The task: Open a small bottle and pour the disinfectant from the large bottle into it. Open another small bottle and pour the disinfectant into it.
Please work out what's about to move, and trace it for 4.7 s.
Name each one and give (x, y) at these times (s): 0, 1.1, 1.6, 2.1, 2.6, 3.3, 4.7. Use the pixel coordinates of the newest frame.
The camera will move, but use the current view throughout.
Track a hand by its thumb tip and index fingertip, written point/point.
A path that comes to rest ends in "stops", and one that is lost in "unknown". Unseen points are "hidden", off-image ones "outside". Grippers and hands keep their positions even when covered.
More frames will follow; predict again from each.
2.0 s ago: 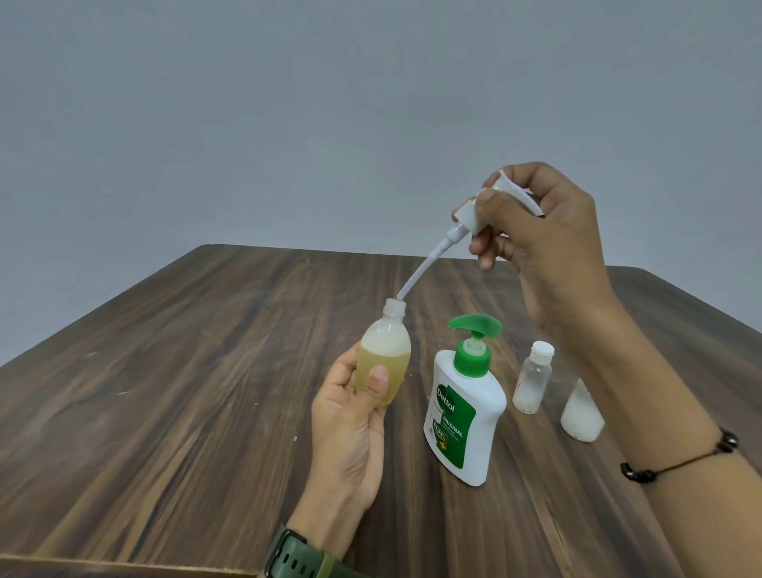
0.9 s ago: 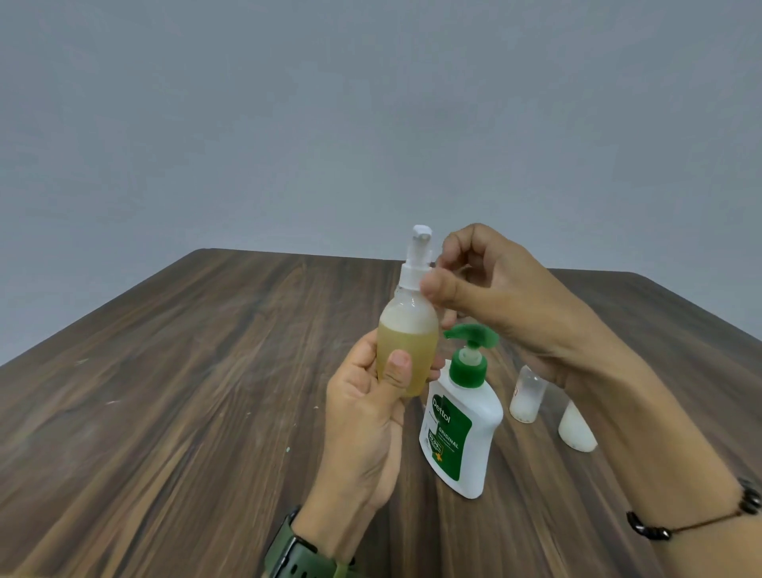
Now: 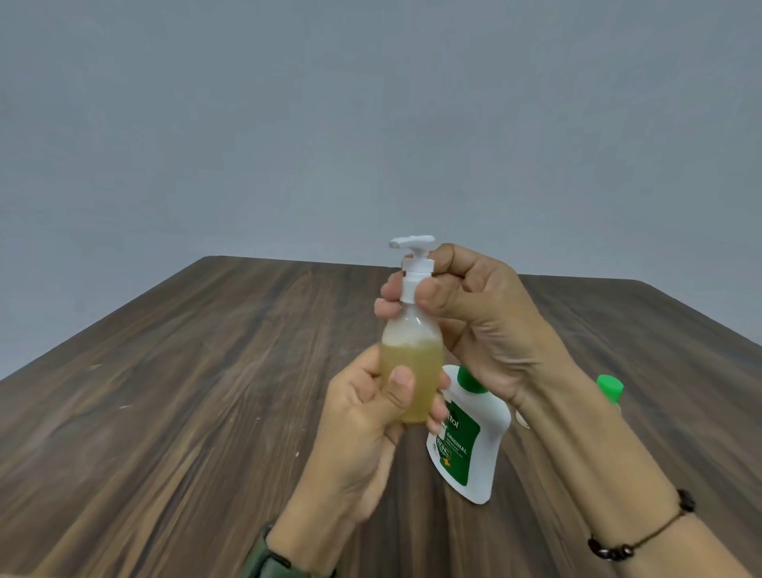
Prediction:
small clear oval dispenser bottle: (412, 360) (350, 395) (345, 392) stops
white pump head with tube: (417, 277) (352, 357) (348, 352) stops
small wide clear bottle: (589, 430) (589, 430) (589, 430) (603, 429) (629, 465) (389, 554) (381, 430)
green screw cap: (608, 387) (608, 387) (608, 387) (618, 400) (631, 416) (407, 478) (396, 480)
left hand: (432, 367)/(439, 363) (352, 395)/(353, 368) (327, 413)/(337, 381) (542, 519)/(576, 515) (638, 463)/(601, 388) (435, 549)/(428, 491) (420, 428)/(404, 379)
right hand: (397, 294)/(415, 277) (368, 381)/(355, 336) (546, 292)/(527, 292) (593, 379)/(593, 363) (599, 425)/(599, 412) (377, 467)/(385, 448) (443, 378)/(436, 383)

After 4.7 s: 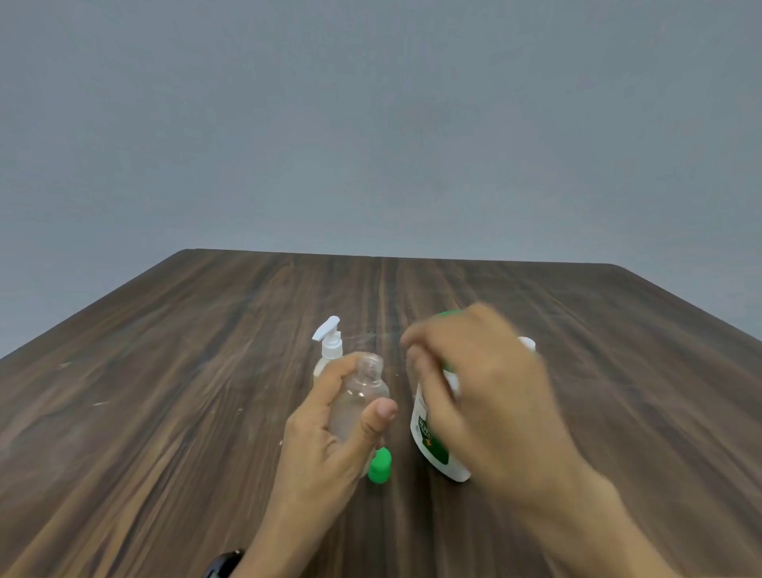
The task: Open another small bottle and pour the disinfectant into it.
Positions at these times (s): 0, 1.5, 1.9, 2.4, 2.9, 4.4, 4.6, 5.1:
large white and green Dettol pump bottle: (432, 423) (432, 423) (432, 423) (432, 423) (432, 423) (447, 416) stops
small wide clear bottle: (358, 408) (405, 349) (401, 342) (403, 342) (385, 357) (395, 362) (390, 364) (387, 364)
left hand: (399, 406)/(384, 361) (453, 357)/(435, 327) (442, 354)/(427, 321) (444, 355)/(434, 326) (428, 373)/(425, 337) (438, 372)/(422, 336) stops
right hand: (422, 357)/(415, 363) (447, 310)/(460, 346) (445, 312)/(451, 343) (442, 314)/(457, 345) (431, 316)/(404, 332) (433, 310)/(422, 341) stops

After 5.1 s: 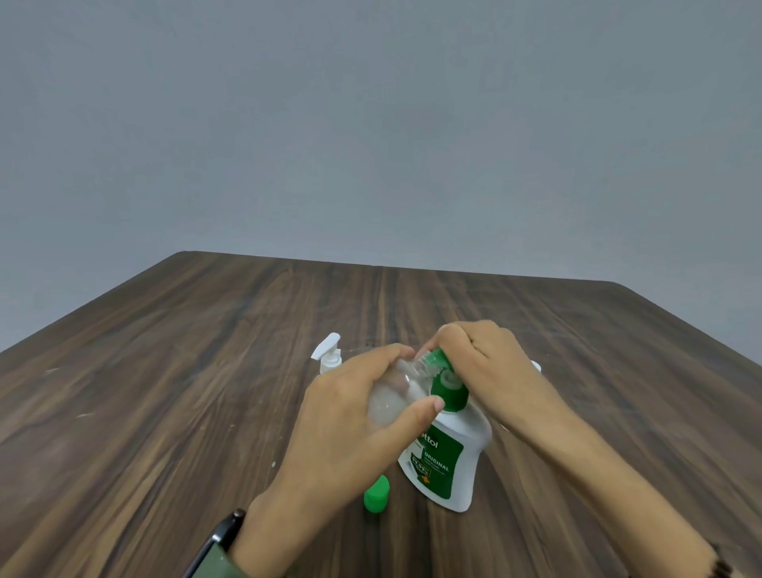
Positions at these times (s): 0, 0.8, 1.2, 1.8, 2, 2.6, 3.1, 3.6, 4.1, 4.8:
left hand: (443, 406)/(425, 358) (443, 416)/(426, 365) (448, 418)/(432, 370) (446, 417)/(434, 369) (447, 414)/(435, 367) (450, 422)/(438, 374) (449, 416)/(442, 370) (448, 416)/(439, 367) (450, 424)/(438, 361) (447, 417)/(438, 359)

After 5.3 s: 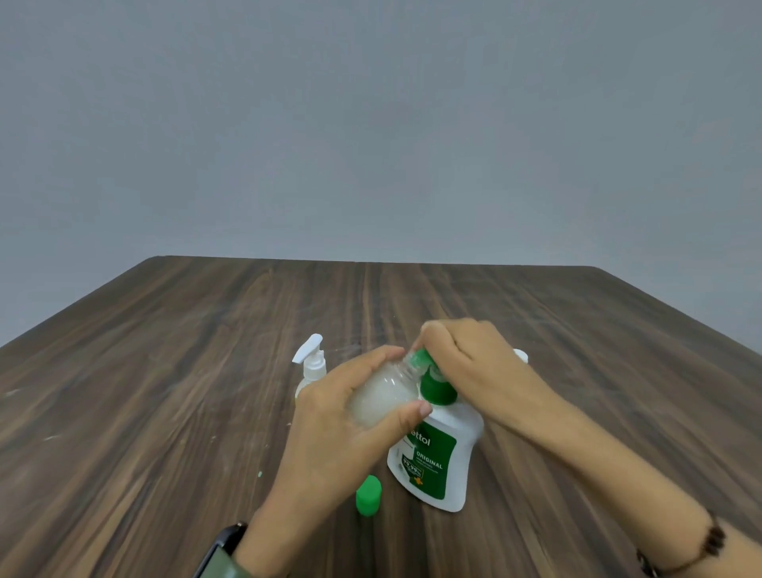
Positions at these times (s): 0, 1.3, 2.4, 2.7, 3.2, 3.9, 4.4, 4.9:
large white and green Dettol pump bottle: (437, 445) (435, 448) (435, 449) (435, 448) (434, 448) (435, 447) (456, 448) (456, 448)
small wide clear bottle: (381, 396) (383, 401) (380, 403) (379, 401) (380, 399) (382, 396) (332, 447) (291, 488)
green screw cap: (368, 496) (368, 496) (368, 496) (368, 496) (368, 496) (368, 496) (368, 496) (347, 486)
left hand: (434, 408)/(419, 353) (436, 408)/(421, 357) (429, 413)/(415, 360) (427, 414)/(414, 362) (428, 415)/(413, 359) (428, 409)/(412, 359) (363, 457)/(353, 390) (316, 511)/(313, 431)
right hand: (426, 325)/(432, 367) (426, 325)/(423, 359) (424, 331)/(429, 367) (421, 329)/(428, 368) (421, 327)/(430, 368) (428, 318)/(421, 353) (383, 378)/(386, 352) (349, 478)/(327, 465)

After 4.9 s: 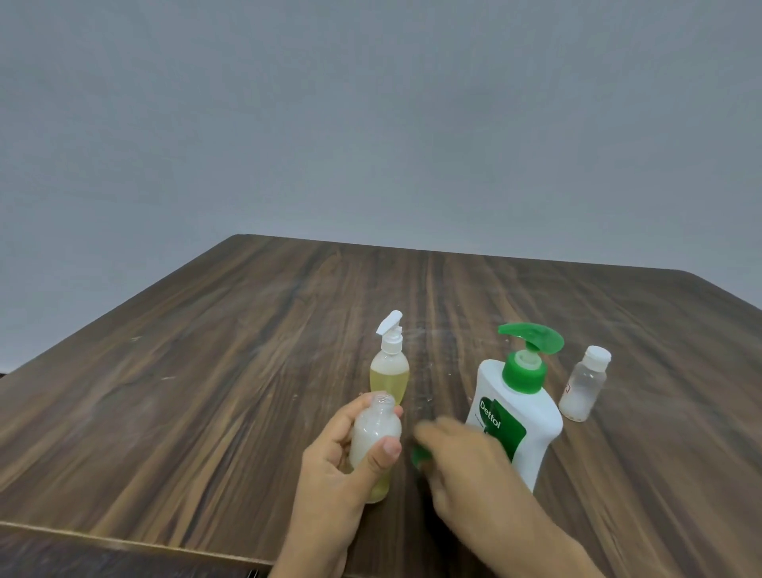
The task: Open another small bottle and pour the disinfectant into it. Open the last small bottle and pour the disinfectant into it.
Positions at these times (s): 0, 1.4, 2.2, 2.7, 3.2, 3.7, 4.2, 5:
small wide clear bottle: (374, 445) (376, 471) (396, 430) (402, 421) stops
green screw cap: (419, 454) (394, 404) (408, 384) (402, 385) (405, 384) stops
small slim clear bottle: (581, 392) (581, 392) (581, 392) (581, 392) (581, 392) (581, 392) (586, 381) (348, 374)
white screw cap: (596, 358) (596, 358) (596, 358) (596, 358) (596, 358) (596, 358) (593, 345) (362, 312)
left hand: (410, 462)/(396, 397) (378, 430)/(425, 427) (421, 424)/(423, 377) (390, 400)/(391, 354) (569, 249)/(619, 231) (567, 332)/(571, 343) (565, 329)/(580, 344) (379, 360)/(385, 339)
right hand: (423, 447)/(402, 431) (403, 405)/(384, 387) (410, 389)/(392, 369) (418, 381)/(401, 355) (620, 240)/(586, 233) (599, 353)/(580, 327) (597, 348)/(572, 337) (363, 308)/(351, 275)

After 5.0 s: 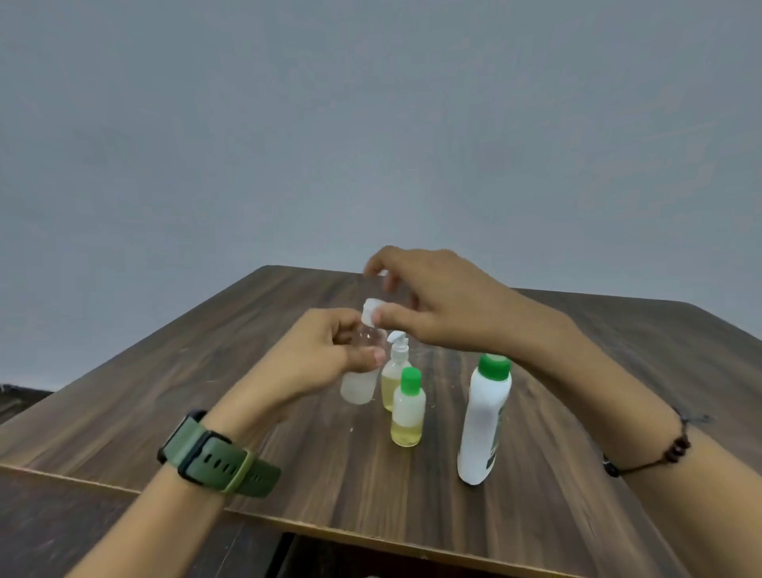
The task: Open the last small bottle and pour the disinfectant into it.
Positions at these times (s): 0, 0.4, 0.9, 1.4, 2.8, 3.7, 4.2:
small slim clear bottle: (362, 364) (377, 429) (382, 433) (376, 389) (463, 366) (457, 368) (457, 370)
white screw cap: (373, 312) (398, 329) (435, 353) hidden (424, 469) stops
left hand: (385, 354)/(390, 339) (404, 421)/(408, 403) (397, 430)/(411, 408) (390, 385)/(397, 359) (496, 372)/(469, 348) (481, 374)/(474, 361) (484, 370)/(476, 356)
right hand: (374, 311)/(366, 288) (416, 376)/(397, 392) (445, 359)/(421, 369) (433, 464)/(408, 456) (479, 331)/(481, 339) (490, 322)/(489, 348) (494, 317)/(475, 336)

